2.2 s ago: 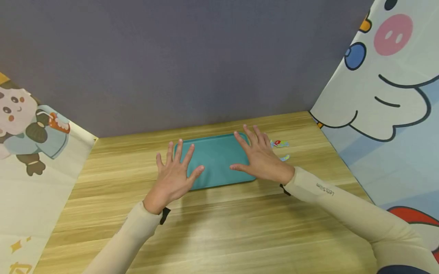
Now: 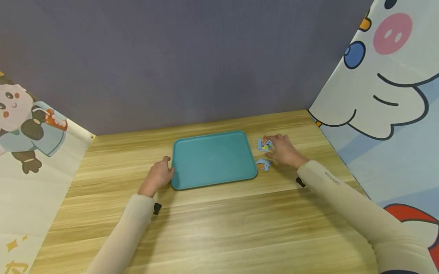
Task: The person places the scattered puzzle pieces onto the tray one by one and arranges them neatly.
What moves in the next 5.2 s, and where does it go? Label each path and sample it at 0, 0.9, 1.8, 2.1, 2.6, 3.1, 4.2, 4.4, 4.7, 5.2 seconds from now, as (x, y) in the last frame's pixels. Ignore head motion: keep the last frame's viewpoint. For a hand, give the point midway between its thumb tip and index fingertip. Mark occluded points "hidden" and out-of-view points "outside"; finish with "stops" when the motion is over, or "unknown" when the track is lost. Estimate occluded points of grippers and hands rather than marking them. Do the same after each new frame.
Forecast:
small light blue puzzle piece: (260, 144) (258, 145) (249, 139) (240, 139) (221, 142) (201, 148) (186, 155) stops
right hand: (268, 146) (259, 145) (250, 139) (240, 140) (222, 145) (202, 151) (184, 155) (185, 155) (187, 153) (200, 148)

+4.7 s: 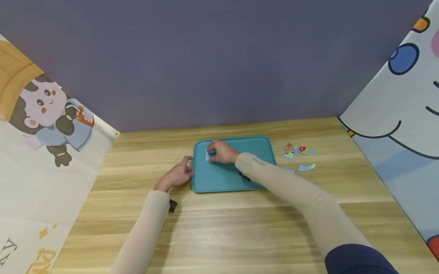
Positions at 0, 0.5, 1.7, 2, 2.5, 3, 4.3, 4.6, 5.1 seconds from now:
small orange puzzle piece: (289, 148) (289, 148) hidden hidden hidden (292, 150) (272, 141) (265, 142) (248, 142)
right hand: (208, 157) (222, 152) (262, 145) (274, 147) (288, 151) (291, 152) (274, 143) (267, 144) (250, 144)

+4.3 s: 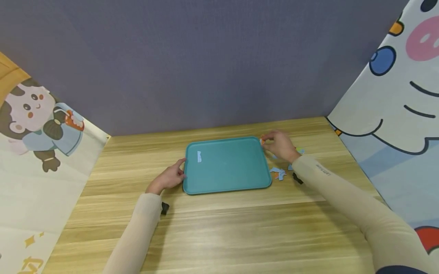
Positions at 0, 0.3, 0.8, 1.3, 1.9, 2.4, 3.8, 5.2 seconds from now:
small orange puzzle piece: (262, 142) (255, 142) (239, 143) (224, 148) (209, 152) stops
right hand: (265, 144) (257, 144) (240, 145) (226, 152) (211, 156) (207, 158) (238, 148) (277, 146)

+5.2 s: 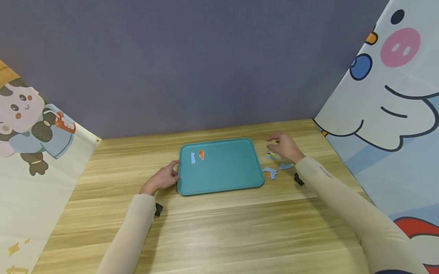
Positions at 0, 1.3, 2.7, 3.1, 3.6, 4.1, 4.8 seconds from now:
blue and yellow puzzle piece: (272, 155) (273, 155) (258, 149) (247, 150) (234, 151) (222, 153) (212, 155)
right hand: (270, 144) (272, 157) (259, 155) (248, 156) (234, 156) (222, 159) (211, 159)

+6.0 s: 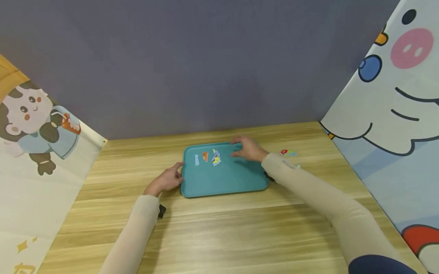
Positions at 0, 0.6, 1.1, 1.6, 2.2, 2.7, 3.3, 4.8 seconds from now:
red, green and blue puzzle piece: (287, 152) (287, 152) (286, 152) (286, 152) (283, 150) (283, 150) (277, 158) hidden
right hand: (233, 150) (254, 146) (277, 148) (289, 153) (290, 152) (290, 154) (279, 159) (272, 155)

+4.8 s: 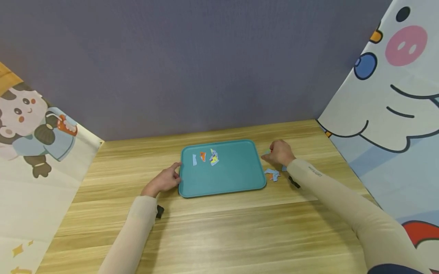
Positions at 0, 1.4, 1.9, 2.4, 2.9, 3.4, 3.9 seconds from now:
right hand: (270, 154) (227, 156) (230, 155) (247, 154) (272, 157) (274, 175) (275, 173)

